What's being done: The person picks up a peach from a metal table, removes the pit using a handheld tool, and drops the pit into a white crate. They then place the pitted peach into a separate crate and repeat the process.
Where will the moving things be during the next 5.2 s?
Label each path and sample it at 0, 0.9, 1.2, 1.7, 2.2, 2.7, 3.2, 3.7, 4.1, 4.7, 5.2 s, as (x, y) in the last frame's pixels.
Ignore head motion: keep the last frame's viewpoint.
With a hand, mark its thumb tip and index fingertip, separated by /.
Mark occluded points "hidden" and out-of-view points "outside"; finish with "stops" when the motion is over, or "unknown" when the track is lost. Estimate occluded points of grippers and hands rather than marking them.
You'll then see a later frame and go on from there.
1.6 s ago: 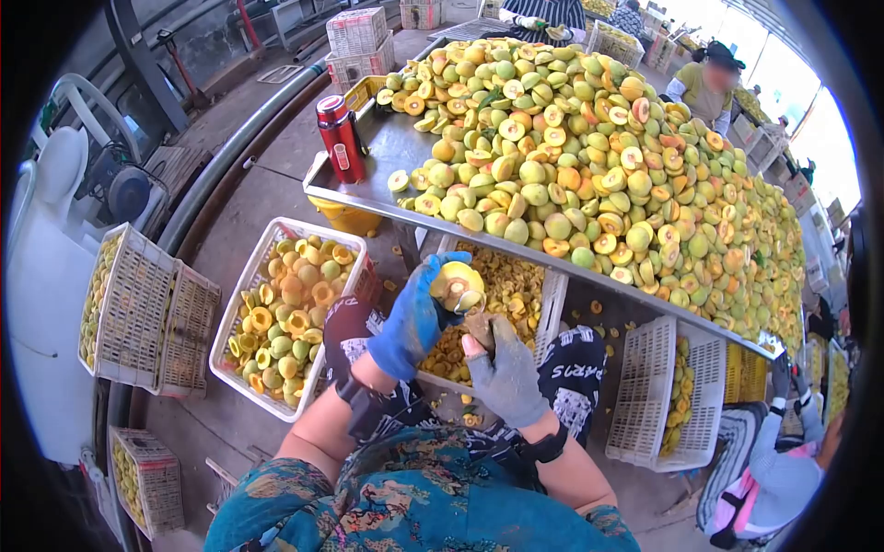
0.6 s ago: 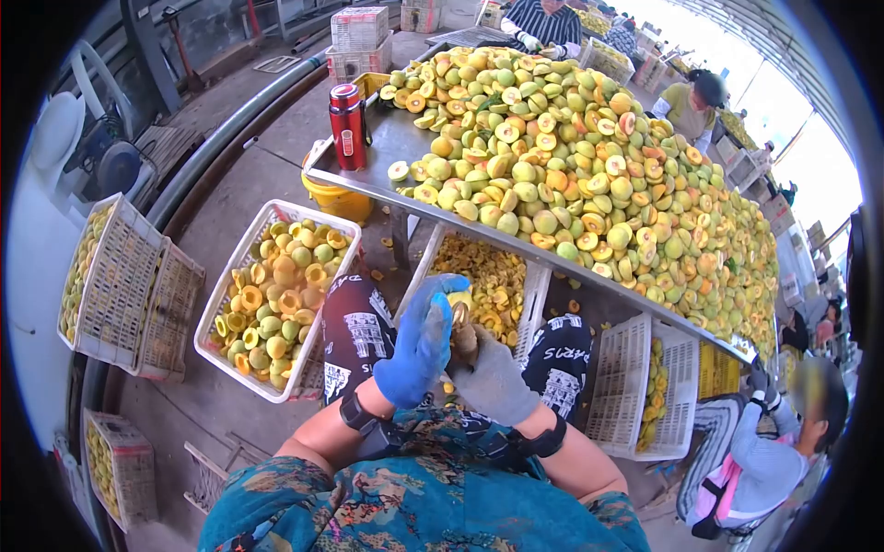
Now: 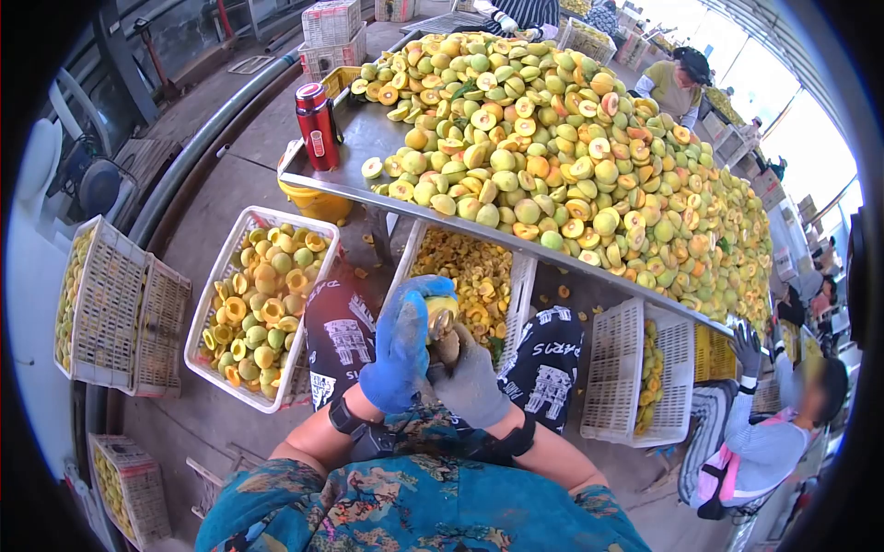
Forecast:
pitting tool with metal loop: (447, 344) (453, 342) (450, 348) (455, 343) (476, 304) (486, 300) (469, 313) (462, 309) (462, 313) (449, 295) (449, 320)
yellow-green peach half: (441, 310) (446, 310) (450, 319) (462, 316) (448, 270) (456, 295) (454, 323) hidden hidden hidden hidden
pale yellow peach half: (372, 167) (372, 167) (372, 167) (372, 167) (372, 167) (372, 167) (372, 167) (372, 167) (377, 167) (436, 253) (435, 292)
left hand: (411, 298)/(442, 289) (431, 274)/(459, 298) (454, 298)/(462, 314) (469, 285)/(479, 308) (452, 272)/(454, 255) (446, 276)/(449, 270) (447, 316)/(443, 307) (347, 185)/(344, 171) (385, 173)/(375, 158) (428, 240)/(439, 234) (417, 289)/(446, 264)
right hand: (423, 355)/(437, 335) (441, 362)/(446, 355) (437, 370)/(444, 374) (438, 359)/(438, 362) (479, 306)/(465, 312) (491, 297)/(480, 317) (465, 305)/(472, 313) (459, 309)/(467, 317) (460, 312)/(462, 316) (436, 307)/(447, 294) (432, 333)/(445, 317)

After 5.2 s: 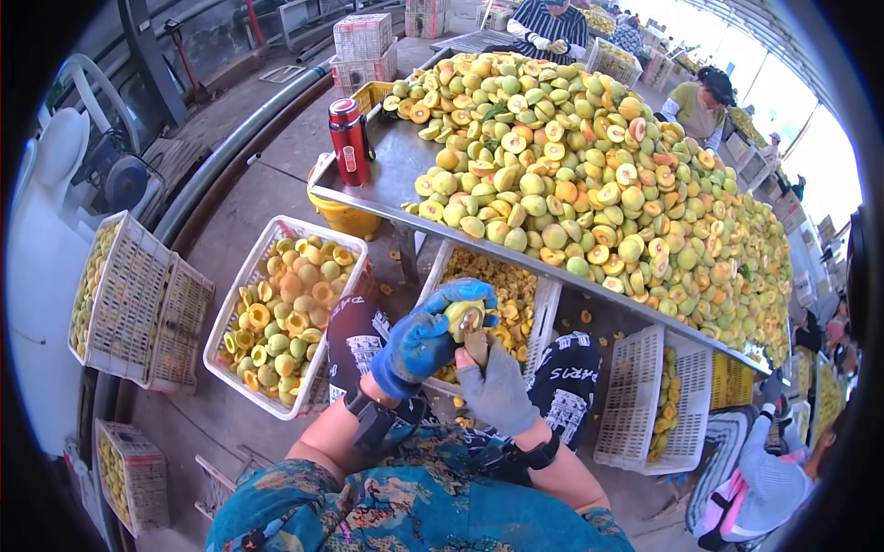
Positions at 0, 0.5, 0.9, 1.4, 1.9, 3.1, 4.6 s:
pitting tool with metal loop: (475, 344) (469, 358) (474, 360) (491, 341) (497, 323) (502, 313) (486, 361)
pale yellow peach half: (464, 317) (468, 326) (482, 332) (475, 298) (473, 317) hidden hidden
orange-fleshed peach half: hidden hidden hidden hidden hidden (445, 211) (505, 334)
left hand: (447, 313)/(475, 290) (445, 287)/(483, 311) (482, 299)/(492, 324) (461, 275)/(479, 284) (467, 299)/(469, 301) (458, 236)/(455, 200) (506, 308)/(516, 324)
right hand: (458, 355)/(471, 340) (454, 377)/(469, 367) (462, 372)/(464, 386) (496, 339)/(483, 350) (490, 324)/(502, 325) (491, 319)/(499, 316) (469, 371)/(467, 372)

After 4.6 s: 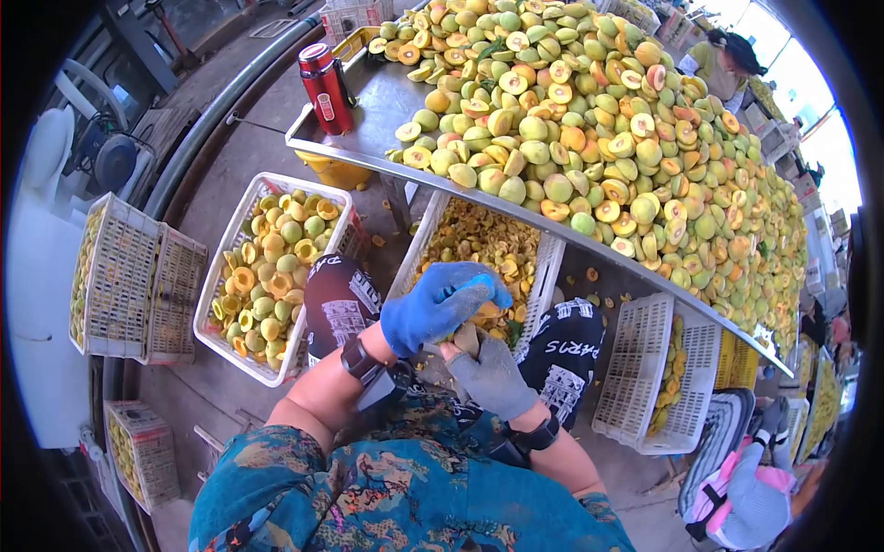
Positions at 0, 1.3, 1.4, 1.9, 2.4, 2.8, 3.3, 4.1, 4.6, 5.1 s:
pitting tool with metal loop: (466, 338) (477, 330) (475, 332) (472, 332) (506, 303) (517, 283) (480, 299) (492, 291) (487, 294) (497, 293)
orange-fleshed peach half: (483, 312) (481, 298) (483, 301) (485, 304) (468, 260) (485, 279) (443, 277) hidden hidden hidden
left hand: (485, 281)/(499, 299) (478, 251)/(501, 289) (483, 256)/(500, 292) (485, 258)/(507, 297) (447, 235)/(473, 236) (479, 264)/(489, 256) (447, 275)/(445, 252) (283, 212)/(271, 187) (444, 173)/(456, 148) (415, 132)/(425, 123)
right hand: (443, 351)/(444, 349) (457, 346)/(456, 357) (454, 343)/(457, 358) (453, 345)/(450, 351) (527, 285)/(479, 316) (497, 287)/(499, 287) (472, 310)/(486, 298) (482, 299)/(495, 296) (478, 299)/(485, 296) (481, 303)/(489, 303)

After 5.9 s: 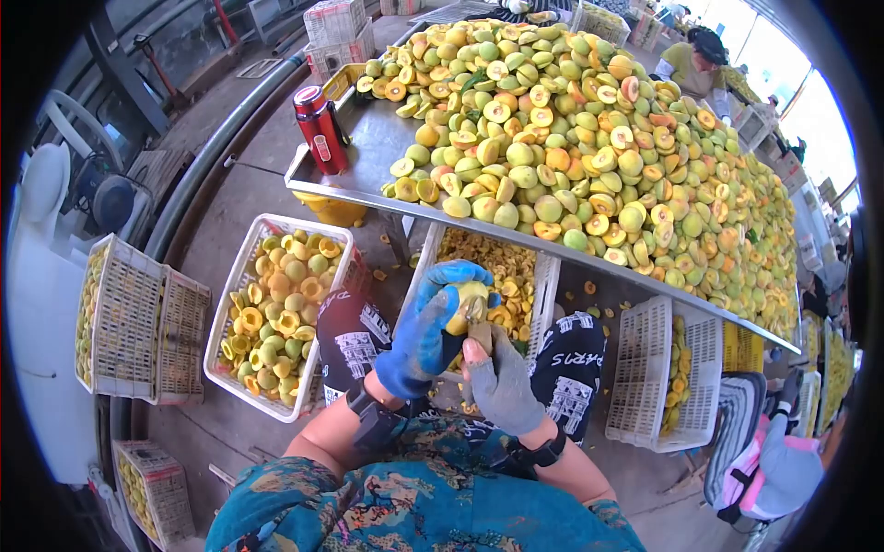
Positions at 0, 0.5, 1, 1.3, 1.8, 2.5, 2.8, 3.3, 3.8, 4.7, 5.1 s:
pitting tool with metal loop: (479, 333) (477, 348) (468, 355) (470, 356) (469, 352) (469, 362) (469, 367) (490, 343) (507, 334) (476, 369) (469, 374)
yellow peach half: (468, 304) (479, 318) (463, 325) (465, 330) (474, 321) (477, 331) (476, 338) (506, 317) (463, 305) (465, 345) (455, 350)
left hand: (444, 291)/(468, 276) (460, 321)/(481, 305) (438, 292)/(476, 302) (452, 300)/(484, 314) (463, 288)/(486, 308) (463, 296)/(484, 316) (471, 292)/(485, 331) (516, 316)/(520, 300) (470, 304)/(473, 274) (462, 324)/(463, 312) (462, 312)/(471, 331)
right hand: (467, 344)/(468, 338) (453, 358)/(455, 349) (455, 366)/(468, 359) (452, 376)/(458, 390) (453, 367)/(454, 381) (454, 379)/(451, 382) (456, 389)/(448, 387) (474, 363)/(467, 369) (494, 343)/(515, 333) (462, 387)/(475, 367) (455, 396)/(457, 400)

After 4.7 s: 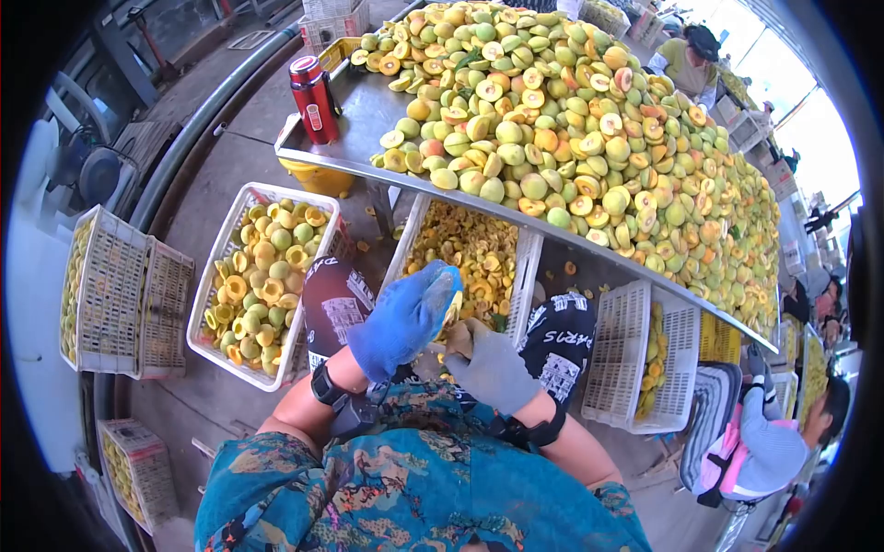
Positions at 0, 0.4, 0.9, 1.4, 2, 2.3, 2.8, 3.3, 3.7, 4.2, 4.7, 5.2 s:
pitting tool with metal loop: (460, 335) (454, 340) (449, 333) (447, 328) (452, 328) (488, 283) (518, 296) (523, 292) (522, 284) (421, 220) (381, 279) (428, 299)
yellow peach half: (452, 309) (442, 314) (450, 303) (443, 300) (455, 296) (453, 283) (480, 302) (488, 284) (483, 281) (391, 242) (366, 266) hidden
small yellow peach wedge: hidden hidden hidden hidden hidden hidden hidden hidden hidden (381, 276) (365, 291) (402, 305)
left hand: (450, 288)/(450, 278) (450, 277)/(457, 297) (457, 273)/(467, 288) (444, 260)/(461, 281) (458, 266)/(469, 277) (435, 241)/(464, 246) (479, 280)/(491, 268) (496, 288)/(498, 267) (482, 260)/(499, 264) (371, 268)/(389, 266) (355, 269)/(375, 276) (379, 276)/(418, 295)
right hand: (446, 352)/(459, 334) (440, 360)/(441, 366) (434, 348)/(438, 354) (431, 349)/(433, 364) (436, 340)/(440, 342) (473, 294)/(474, 285) (490, 307)/(487, 289) (488, 315)/(492, 299) (497, 297)/(512, 283) (396, 239)/(402, 241) (374, 302)/(373, 261) (401, 321)/(419, 301)

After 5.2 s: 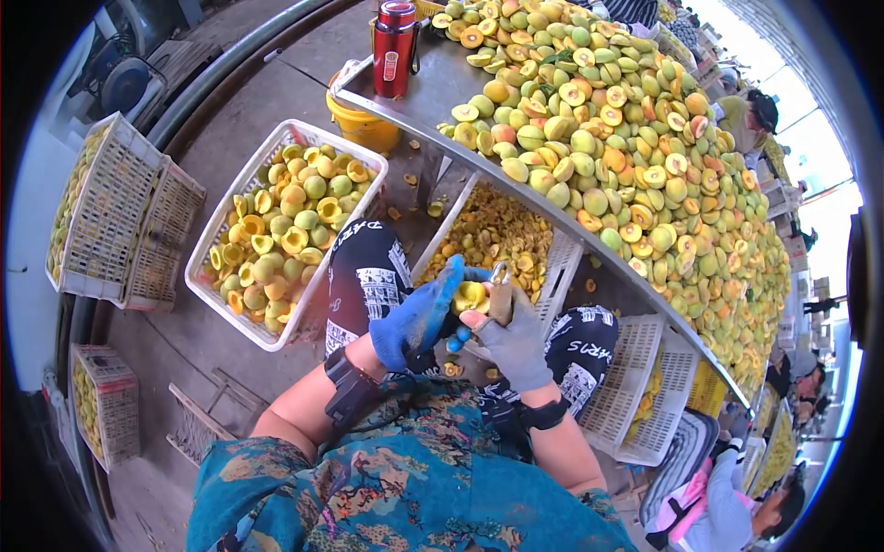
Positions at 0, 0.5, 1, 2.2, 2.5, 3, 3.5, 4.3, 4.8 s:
pitting tool with metal loop: (500, 297) (484, 324) (521, 296) (544, 305) (524, 296) (518, 286) (536, 277) (506, 316) (504, 326)
small yellow peach wedge: (471, 297) (462, 287) (491, 312) (310, 227) hidden hidden hidden hidden hidden
yellow peach half: hidden hidden hidden hidden hidden hidden (512, 174) (514, 281) (514, 297)
left hand: (457, 261)/(487, 289) (472, 325)/(491, 268) (499, 337)/(512, 273) (312, 221)/(314, 211) (214, 213)/(218, 213) (494, 141)/(487, 128) (524, 154)/(518, 158) (489, 244)/(526, 254) (511, 257)/(532, 282)
right hand: (468, 315)/(486, 295) (462, 339)/(480, 315) (510, 301)/(488, 306) (528, 312)/(541, 302) (512, 306)/(522, 297) (509, 295)/(517, 291) (523, 285)/(530, 273) (486, 326)/(518, 302) (497, 339)/(516, 305)

